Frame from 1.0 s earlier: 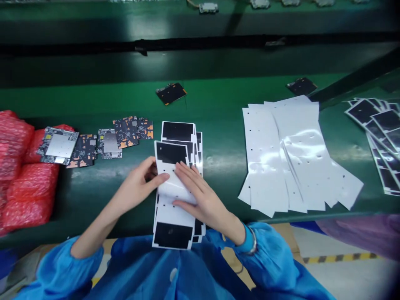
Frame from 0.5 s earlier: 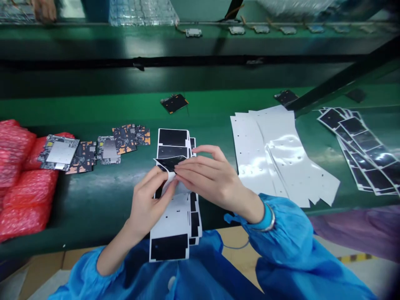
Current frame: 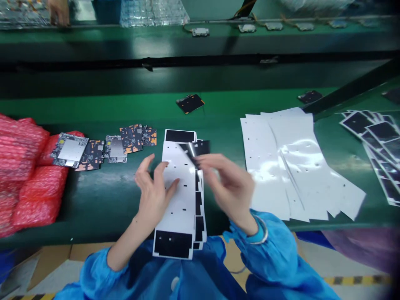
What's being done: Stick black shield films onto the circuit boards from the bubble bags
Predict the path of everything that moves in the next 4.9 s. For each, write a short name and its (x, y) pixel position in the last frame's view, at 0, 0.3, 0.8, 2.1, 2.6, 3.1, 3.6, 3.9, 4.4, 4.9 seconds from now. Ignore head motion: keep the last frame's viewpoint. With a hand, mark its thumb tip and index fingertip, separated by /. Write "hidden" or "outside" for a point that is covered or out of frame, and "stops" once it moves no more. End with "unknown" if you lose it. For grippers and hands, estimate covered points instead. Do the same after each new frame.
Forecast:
white film backing sheet: (176, 200) (175, 199) (175, 199) (175, 199) (175, 199) (175, 199) (175, 199) (175, 199) (185, 175) (186, 160)
black shield film: (195, 152) (172, 175) (201, 171) (172, 213) (162, 233) (169, 232) (169, 233) (176, 205) (165, 112) (165, 112)
black shield film: (173, 243) (172, 243) (172, 243) (172, 243) (172, 243) (172, 243) (172, 243) (172, 243) (181, 208) (181, 201)
circuit board: (132, 138) (132, 138) (142, 143) (154, 192) (154, 217) (157, 223) (164, 214) (176, 203) (165, 112) (165, 112)
left hand: (174, 177)/(167, 165) (177, 198)/(180, 187) (122, 145)/(140, 136) (161, 217)/(153, 179) (166, 241)/(160, 189) (168, 250)/(160, 189) (168, 239)/(177, 208) (163, 221)/(178, 213) (158, 173)/(157, 163) (165, 212)/(164, 223)
right hand: (206, 166)/(195, 165) (196, 171)/(194, 161) (217, 176)/(218, 177) (200, 198)/(206, 201) (197, 214)/(200, 220) (203, 216)/(208, 221) (201, 213)/(210, 219) (199, 190)/(201, 190) (185, 176)/(185, 149) (181, 175)/(187, 141)

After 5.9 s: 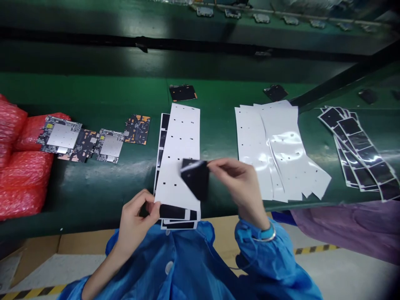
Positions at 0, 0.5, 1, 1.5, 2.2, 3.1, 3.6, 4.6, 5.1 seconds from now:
white film backing sheet: (181, 158) (182, 170) (182, 170) (182, 170) (182, 170) (182, 170) (182, 170) (230, 148) (227, 145)
black shield film: (196, 177) (167, 185) (197, 158) (203, 159) (173, 195) (181, 194) (180, 196) (200, 86) (200, 86)
circuit board: (137, 129) (137, 129) (138, 129) (136, 136) (162, 177) (169, 174) (177, 171) (200, 86) (200, 86)
left hand: (156, 201)/(153, 214) (170, 204)/(177, 184) (145, 138)/(133, 117) (138, 152)/(114, 107) (167, 215)/(114, 134) (169, 217)/(132, 147) (166, 207)/(173, 179) (164, 182)/(173, 163) (153, 164)/(155, 158)
right hand: (209, 167)/(209, 168) (193, 174)/(193, 160) (210, 164)/(212, 165) (215, 164)/(219, 165) (202, 188)/(209, 191) (206, 191)/(214, 192) (203, 192)/(212, 197) (220, 179)/(221, 148) (174, 183)/(178, 152)

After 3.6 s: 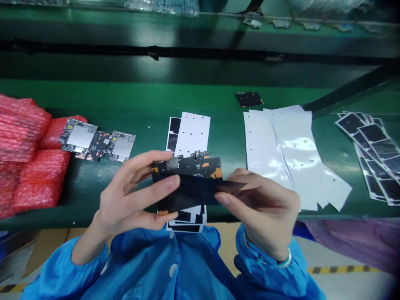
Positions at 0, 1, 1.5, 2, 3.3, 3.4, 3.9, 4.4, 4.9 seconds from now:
white film backing sheet: (193, 140) (238, 151) (236, 148) stops
white film backing sheet: hidden (184, 169) (184, 169) (185, 186) (177, 186) stops
black shield film: (191, 192) (288, 93) stops
black shield film: hidden (187, 128) (187, 128) (190, 140) (170, 164) (169, 164) (188, 154) (206, 166) (178, 190)
black shield film: hidden (186, 145) (186, 145) (188, 163) hidden hidden hidden hidden hidden
black shield film: hidden (183, 166) (183, 166) (184, 187) (177, 184) (177, 184) (177, 184) (177, 184) hidden
circuit board: (188, 170) (288, 93) stops
circuit board: (122, 146) (122, 146) (122, 146) (122, 146) (122, 146) (122, 146) (142, 159) (150, 164) (170, 167)
left hand: (174, 205)/(183, 176) (171, 184)/(181, 165) (161, 165)/(163, 159) (177, 163)/(176, 155) (172, 186)/(177, 182) (162, 177)/(163, 167) (148, 170)/(139, 155) (151, 178)/(144, 156) (175, 215)/(149, 156)
right hand: (211, 192)/(220, 198) (228, 183)/(229, 152) (180, 184)/(186, 154) (189, 182)/(183, 164) (187, 162)/(190, 164) (186, 162)/(190, 167) (207, 158)/(206, 159) (219, 164)/(225, 166) (205, 186)/(212, 183)

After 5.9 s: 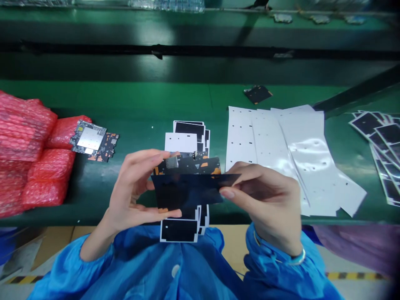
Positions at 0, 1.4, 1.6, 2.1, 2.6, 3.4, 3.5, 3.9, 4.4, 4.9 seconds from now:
white film backing sheet: (180, 212) (180, 185) (181, 192) (179, 179) (170, 187) stops
black shield film: (189, 190) (188, 98) stops
black shield film: hidden (187, 164) (188, 166) (211, 151) (175, 158) (193, 154) (195, 155) (210, 159) (174, 189) (185, 195)
black shield film: hidden (183, 186) (186, 191) (181, 176) (172, 182) stops
circuit board: (107, 147) (107, 147) (107, 147) (107, 147) (107, 147) (130, 159) (135, 162) (128, 167) (164, 169) (164, 179)
right hand: (216, 189)/(228, 192) (189, 185)/(183, 172) (191, 178)/(183, 179) (218, 157)/(215, 158) (196, 165)/(197, 154) (211, 163)/(214, 163) (214, 165)/(216, 164) (223, 165)/(228, 167) (197, 184)/(206, 189) (210, 195)/(220, 197)

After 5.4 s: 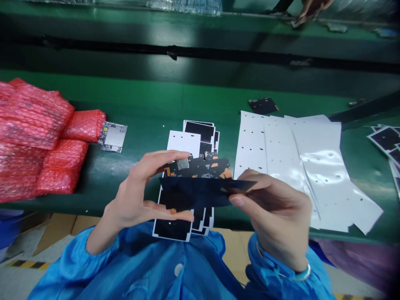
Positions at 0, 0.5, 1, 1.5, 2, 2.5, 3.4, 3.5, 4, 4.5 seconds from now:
white film backing sheet: (182, 146) (182, 146) (182, 146) (182, 146) (187, 178) (189, 180) (188, 151) stops
black shield film: (201, 193) (207, 193) (218, 191) (212, 107) (230, 96) stops
black shield film: (180, 181) (180, 181) (180, 181) (180, 181) (187, 169) (187, 176) (185, 175) (180, 174) (198, 170) (205, 170)
circuit board: (199, 170) (205, 168) (227, 167) (211, 104) (230, 96) stops
circuit board: (113, 137) (113, 137) (113, 137) (113, 137) (113, 137) (113, 137) (113, 137) (113, 137) (117, 133) (142, 146)
left hand: (195, 218)/(190, 153) (197, 219)/(191, 152) (199, 216)/(198, 154) (201, 132)/(204, 110) (170, 180)/(168, 174) (182, 190)/(181, 195) (182, 185)/(186, 176) (181, 187)/(185, 180) (132, 150)/(127, 135) (139, 155)/(143, 140)
right hand: (224, 194)/(233, 196) (229, 197)/(240, 198) (229, 195)/(243, 201) (200, 184)/(205, 164) (188, 180)/(189, 156) (190, 190)/(184, 189) (207, 185)/(197, 181) (209, 179)/(203, 170) (215, 174)/(218, 178) (223, 176)/(225, 178)

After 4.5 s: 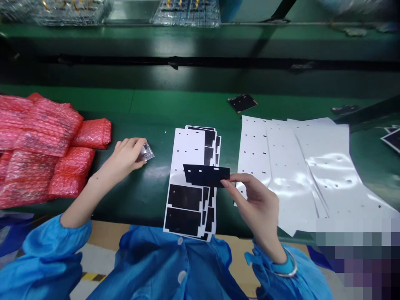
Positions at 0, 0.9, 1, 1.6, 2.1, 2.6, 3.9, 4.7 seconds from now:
black shield film: (206, 175) (196, 195) (197, 195) (201, 196) (202, 195) (201, 184) (210, 130) (210, 130)
circuit board: (145, 152) (194, 178) (194, 178) (199, 177) (205, 172) (200, 180) (210, 130) (210, 130)
red bubble bag: hidden hidden hidden hidden hidden hidden (154, 169) (158, 157)
left hand: (142, 160)/(147, 146) (200, 228)/(174, 159) (200, 233)/(172, 162) (202, 238)/(177, 159) (198, 232)/(182, 171) (193, 219)/(192, 211) (125, 142)/(124, 132) (176, 205)/(174, 212)
right hand: (224, 181)/(227, 183) (221, 196)/(231, 201) (224, 197)/(234, 201) (227, 199)/(241, 202) (227, 198)/(239, 204) (238, 183)/(230, 189) (162, 169)/(144, 165) (155, 158)/(159, 155)

